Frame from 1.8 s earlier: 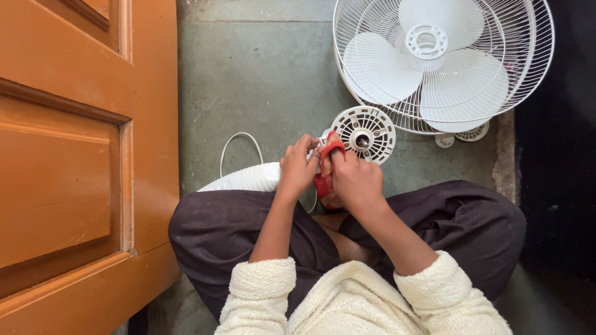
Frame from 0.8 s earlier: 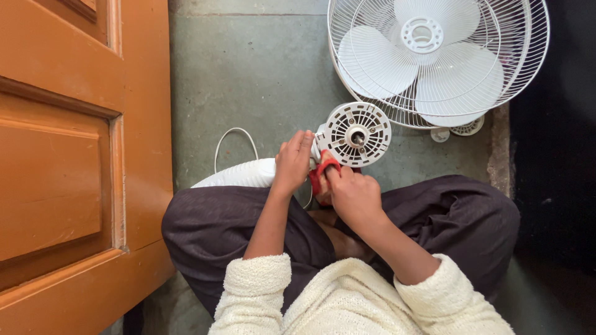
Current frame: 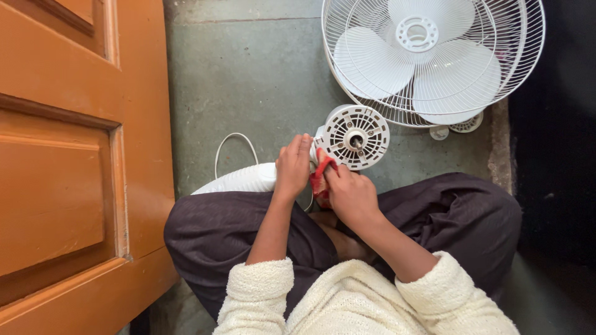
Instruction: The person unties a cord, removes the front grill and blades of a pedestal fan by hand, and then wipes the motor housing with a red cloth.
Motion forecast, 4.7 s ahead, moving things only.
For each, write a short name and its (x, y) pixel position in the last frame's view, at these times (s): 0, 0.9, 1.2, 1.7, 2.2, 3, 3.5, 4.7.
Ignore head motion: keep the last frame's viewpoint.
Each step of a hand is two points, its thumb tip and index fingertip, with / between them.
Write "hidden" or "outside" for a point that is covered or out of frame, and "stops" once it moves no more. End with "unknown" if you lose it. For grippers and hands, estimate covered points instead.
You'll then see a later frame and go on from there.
red patterned cloth: (321, 175) (328, 176) (341, 183) (345, 185) (339, 186) (352, 185) (341, 182) (334, 183)
left hand: (306, 138)/(310, 145) (326, 148)/(310, 141) (332, 154)/(312, 143) (333, 154)/(311, 142) (331, 156)/(310, 143) stops
right hand: (333, 182)/(329, 172) (339, 189)/(335, 180) (365, 189)/(365, 187) (368, 190)/(369, 185) (348, 199)/(342, 182) (376, 173)/(372, 167) (354, 179)/(348, 161) (345, 184)/(338, 162)

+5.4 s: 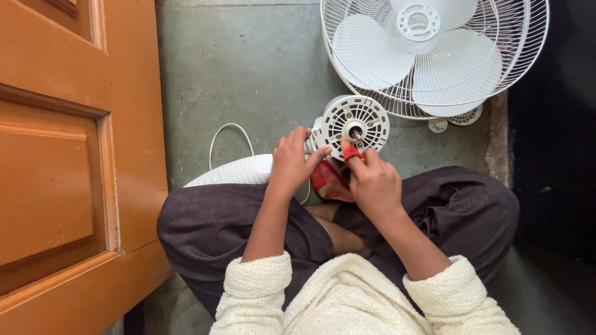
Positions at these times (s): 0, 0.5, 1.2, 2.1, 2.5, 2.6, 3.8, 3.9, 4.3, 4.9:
red patterned cloth: (336, 175) (337, 176) (340, 175) (340, 174) (342, 175) (342, 175) (345, 176) (345, 176) (345, 175) (360, 171)
left hand: (329, 150)/(309, 134) (329, 150)/(309, 134) (329, 150)/(309, 134) (329, 149)/(308, 133) (328, 149)/(308, 133) (328, 150)/(308, 134) (329, 149)/(314, 123) (330, 149)/(315, 123) (331, 149)/(308, 119) (346, 161)/(328, 113)
right hand: (354, 171)/(346, 156) (353, 174)/(348, 165) (359, 171)/(350, 153) (360, 178)/(351, 156) (361, 170)/(356, 150) (363, 168)/(358, 148) (363, 176)/(359, 160) (363, 174)/(361, 166) (360, 165)/(358, 156) (379, 160)/(369, 142)

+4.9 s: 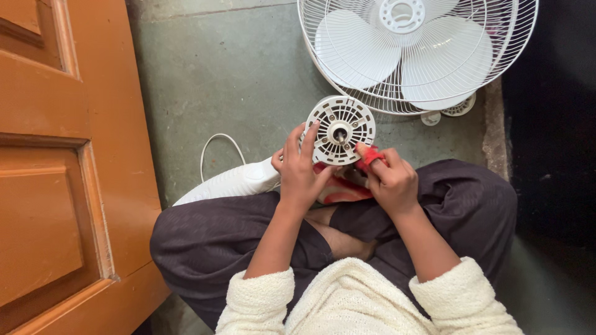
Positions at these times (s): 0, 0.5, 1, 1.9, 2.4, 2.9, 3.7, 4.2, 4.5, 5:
right hand: (369, 166)/(358, 148) (374, 158)/(369, 147) (365, 172)/(359, 153) (359, 175)/(353, 150) (384, 161)/(376, 144) (375, 163)/(376, 157) (367, 164)/(361, 152) (365, 167)/(358, 151) (376, 170)/(366, 151) (374, 175)/(363, 157)

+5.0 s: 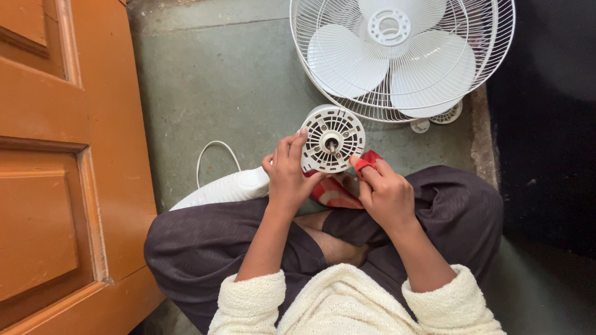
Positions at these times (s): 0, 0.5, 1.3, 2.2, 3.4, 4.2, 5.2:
red patterned cloth: (344, 184) (344, 185) (347, 180) (343, 179) (355, 177) (341, 125) (329, 123)
right hand: (363, 177)/(352, 160) (366, 172)/(357, 156) (368, 163)/(369, 159) (358, 136)/(354, 131) (375, 160)/(373, 152) (339, 143)/(331, 128) (332, 139)/(325, 130)

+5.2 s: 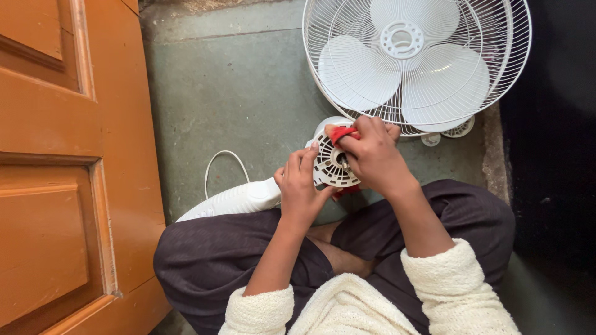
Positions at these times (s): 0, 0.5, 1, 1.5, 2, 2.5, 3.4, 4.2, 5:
white fan motor housing with stand: (341, 154) (342, 152) (341, 151) (344, 153) (346, 153) (346, 151) (353, 155) (350, 156) (346, 158)
red patterned cloth: (342, 136) (357, 132) (336, 134) (345, 134) (367, 155) (360, 179) (379, 182) (375, 191) (346, 127)
left hand: (337, 188)/(315, 144) (336, 186)/(315, 144) (339, 183)/(314, 146) (341, 186)/(305, 146) (341, 187)/(310, 147) (331, 177)/(309, 145) (321, 176)/(316, 149) (326, 181)/(313, 150) (330, 187)/(311, 153)
right hand: (345, 152)/(338, 143) (363, 150)/(349, 138) (344, 151)/(335, 144) (351, 153)/(344, 144) (370, 171)/(370, 168) (336, 198)/(325, 183) (325, 168)/(330, 146) (328, 201)/(323, 193) (341, 141)/(345, 135)

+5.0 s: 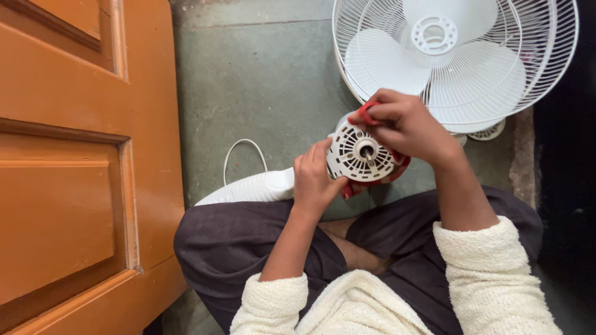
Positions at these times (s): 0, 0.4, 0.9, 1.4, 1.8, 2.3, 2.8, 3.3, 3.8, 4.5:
red patterned cloth: (369, 115) (341, 122) (352, 113) (354, 115) (369, 108) (382, 117) (373, 131) (387, 143) (382, 177) (381, 176)
right hand: (362, 128)/(366, 124) (336, 137)/(338, 125) (347, 131)/(347, 121) (354, 133)/(353, 123) (364, 119)/(371, 107) (385, 128)/(378, 115) (375, 142)/(374, 136) (391, 157)/(390, 154) (391, 174)/(388, 163) (390, 163)/(389, 155)

